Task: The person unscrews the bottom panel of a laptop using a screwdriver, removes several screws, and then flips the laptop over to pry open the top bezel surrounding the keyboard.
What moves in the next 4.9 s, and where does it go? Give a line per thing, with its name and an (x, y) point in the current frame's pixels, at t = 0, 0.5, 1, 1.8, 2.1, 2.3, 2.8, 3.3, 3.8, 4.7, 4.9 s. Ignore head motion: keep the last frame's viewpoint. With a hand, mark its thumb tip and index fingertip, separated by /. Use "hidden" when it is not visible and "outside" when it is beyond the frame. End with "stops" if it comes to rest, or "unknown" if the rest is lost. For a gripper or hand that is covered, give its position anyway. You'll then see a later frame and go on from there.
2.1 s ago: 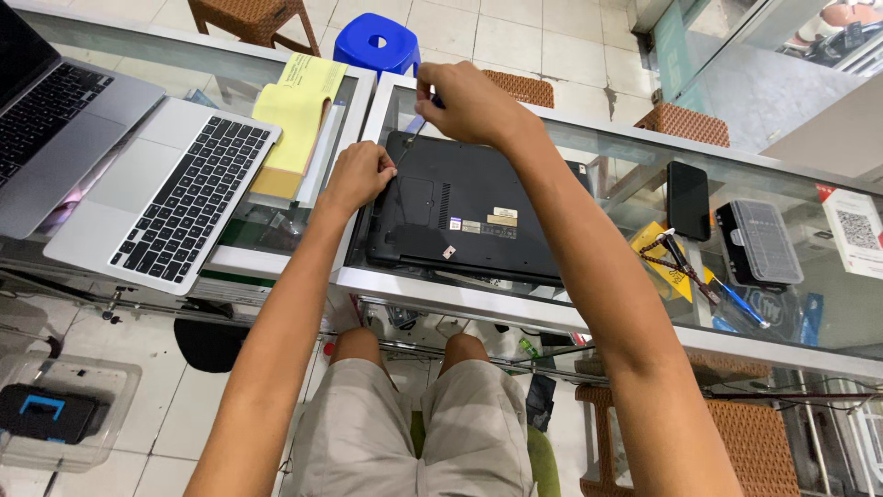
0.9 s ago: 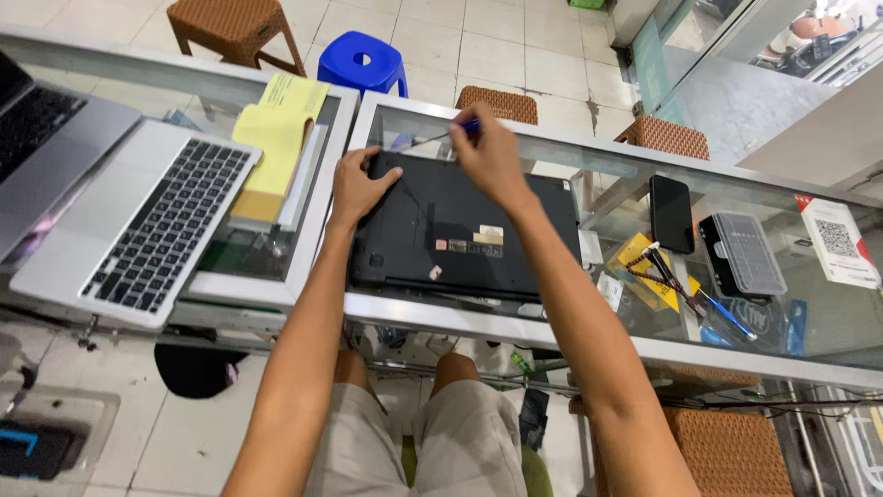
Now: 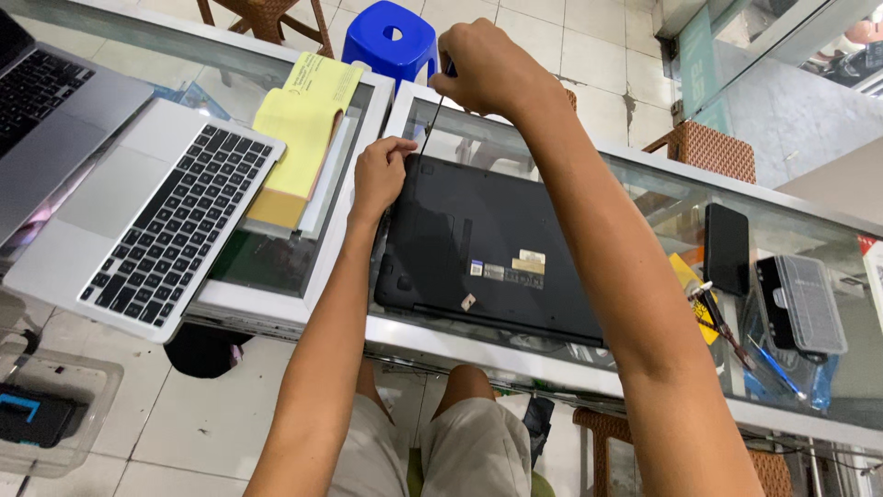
blue-handled screwdriver: (439, 106) (431, 96) (444, 78) (428, 97) (428, 95) (436, 93) (444, 95) (485, 80) (593, 137) (625, 134) (613, 132)
left hand: (393, 153)/(416, 148) (416, 98)/(431, 86) (443, 81)/(453, 83) (444, 120)/(432, 104) (440, 129)/(430, 104) (403, 157)/(418, 154) (414, 156)/(415, 158) (411, 154)/(413, 160) (531, 147)/(533, 143) (590, 159)/(592, 160) (584, 156)/(585, 157)
right hand: (441, 78)/(461, 83) (425, 62)/(435, 74) (450, 74)/(446, 58) (421, 55)/(445, 78) (407, 68)/(442, 78) (447, 92)/(429, 71) (450, 66)/(440, 58) (496, 50)/(491, 69) (607, 120)/(601, 123) (630, 111)/(641, 119) (615, 106)/(635, 118)

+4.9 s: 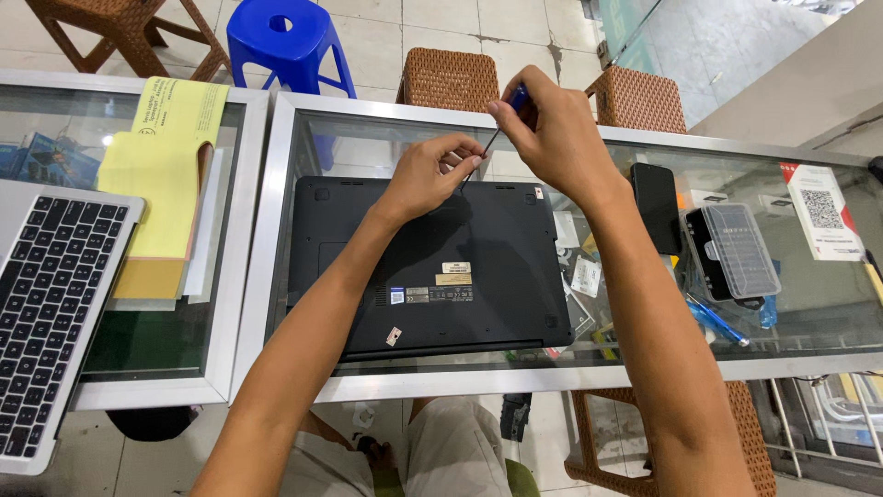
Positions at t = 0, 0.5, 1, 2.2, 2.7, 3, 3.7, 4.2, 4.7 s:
blue-handled screwdriver: (497, 134) (487, 131) (494, 123) (497, 129) (501, 134) (494, 150) (532, 159) (583, 179) (616, 166)
left hand: (479, 159)/(481, 158) (472, 158)/(477, 159) (484, 151)/(497, 137) (486, 153)/(490, 147) (488, 156)/(489, 157) (467, 181)/(474, 151) (460, 186)/(457, 189) (535, 177)/(536, 184) (586, 180)/(591, 178)
right hand: (491, 105)/(517, 114) (478, 107)/(513, 108) (486, 135)/(484, 106) (491, 138)/(486, 110) (489, 145)/(489, 117) (496, 117)/(510, 122) (541, 136)/(543, 135) (598, 162)/(601, 157) (632, 150)/(633, 147)

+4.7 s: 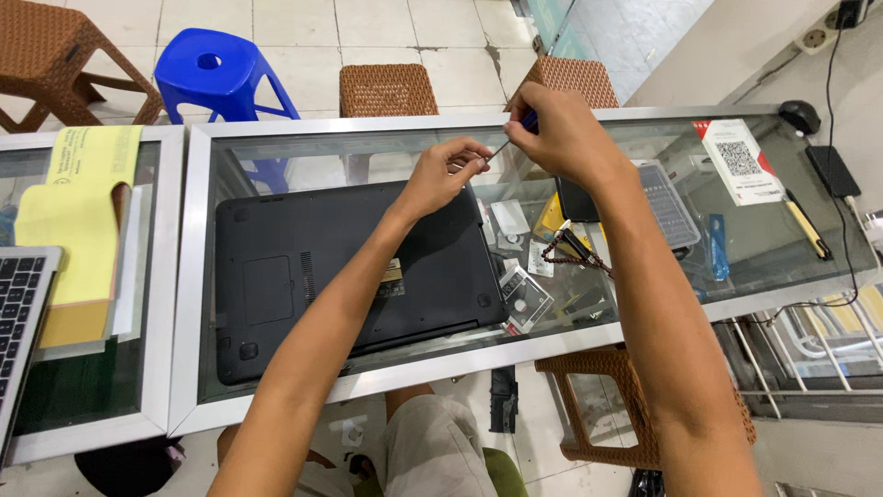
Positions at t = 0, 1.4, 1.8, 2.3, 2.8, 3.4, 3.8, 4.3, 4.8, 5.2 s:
blue-handled screwdriver: (505, 144) (487, 138) (484, 137) (476, 145) (475, 146) (494, 141) (528, 142) (523, 171) (520, 174) (513, 176)
left hand: (485, 161)/(490, 159) (472, 158)/(482, 152) (471, 158)/(481, 152) (483, 149)/(470, 150) (464, 166)/(471, 134) (439, 173)/(454, 170) (451, 165)/(457, 167) (492, 187)/(500, 169) (495, 190)/(502, 182) (494, 189)/(503, 183)
right hand: (515, 126)/(516, 124) (485, 120)/(497, 115) (469, 115)/(494, 112) (436, 103)/(485, 84) (459, 113)/(492, 120) (511, 125)/(501, 120) (554, 125)/(550, 130) (530, 150)/(533, 150) (527, 154)/(532, 153) (515, 158)/(525, 159)

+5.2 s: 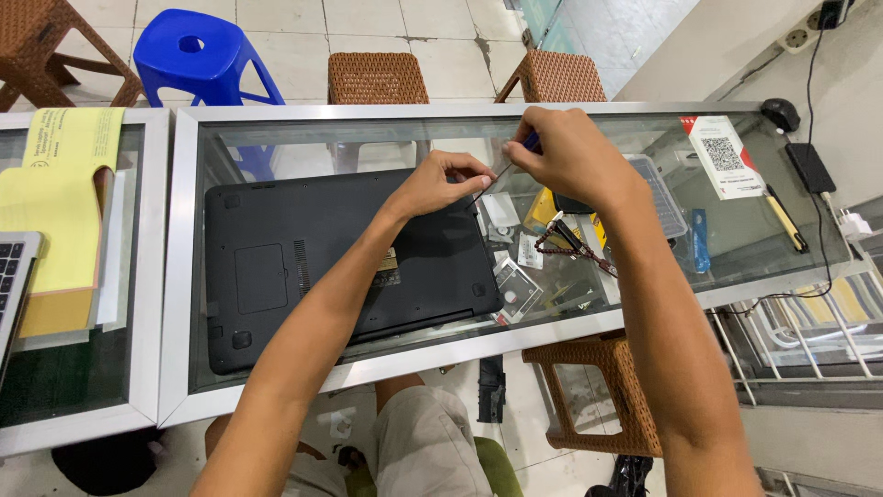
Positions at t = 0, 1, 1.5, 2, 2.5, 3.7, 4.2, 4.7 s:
blue-handled screwdriver: (509, 166) (502, 157) (507, 155) (496, 174) (482, 189) (496, 270) (548, 264) (567, 283)
left hand: (489, 178)/(498, 173) (502, 166)/(502, 164) (499, 174)/(497, 170) (460, 212)/(461, 200) (467, 208)/(461, 204) (476, 245)/(464, 218) (231, 243)/(194, 235) (235, 234)/(196, 231)
right hand: (512, 147)/(521, 148) (497, 149)/(495, 130) (492, 156)/(496, 132) (491, 159)/(500, 153) (498, 168)/(501, 167) (497, 269)/(495, 269) (540, 256)/(543, 250) (488, 194)/(491, 196)

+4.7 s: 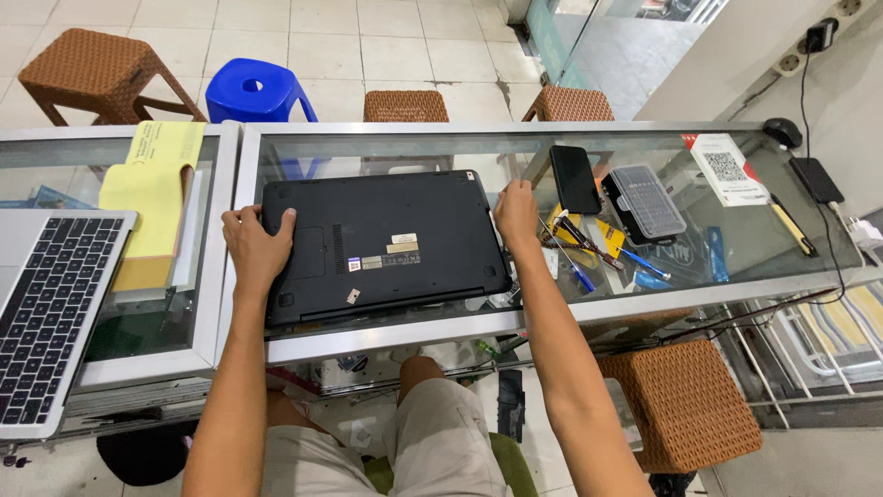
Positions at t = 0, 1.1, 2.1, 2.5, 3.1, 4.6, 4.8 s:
black and silver ASUS laptop: (382, 244) (383, 232) (399, 210) (396, 252) (396, 260) (397, 238) (394, 236)
left hand: (292, 213)/(262, 211) (288, 212)/(263, 212) (250, 150)/(200, 151) (308, 230)/(258, 193) (331, 240)/(313, 204) (347, 381)/(366, 379) (345, 385)/(367, 379)
right hand: (503, 193)/(506, 195) (411, 382)/(413, 394) (528, 150)/(534, 167) (459, 192)/(463, 199) (407, 192)/(476, 199) (409, 69)/(426, 76) (405, 65)/(419, 72)

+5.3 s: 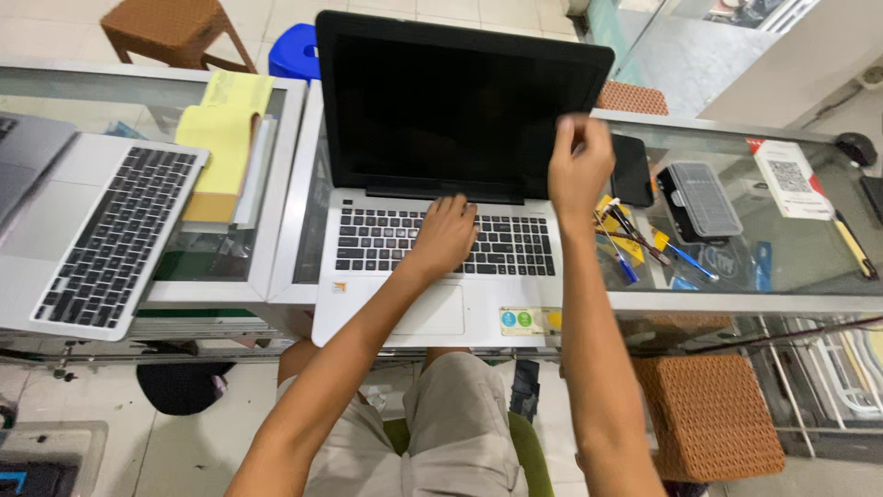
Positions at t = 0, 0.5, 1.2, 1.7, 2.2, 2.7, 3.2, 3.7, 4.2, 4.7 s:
left hand: (476, 228)/(472, 211) (491, 196)/(486, 186) (512, 203)/(509, 186) (520, 200)/(512, 186) (520, 197)/(511, 186) (523, 197)/(511, 191) (523, 198)/(509, 190) (527, 201)/(511, 195) (523, 197)/(510, 191) (511, 201)/(503, 193)
right hand: (566, 121)/(562, 127) (563, 198)/(554, 194) (549, 190)/(554, 196) stops

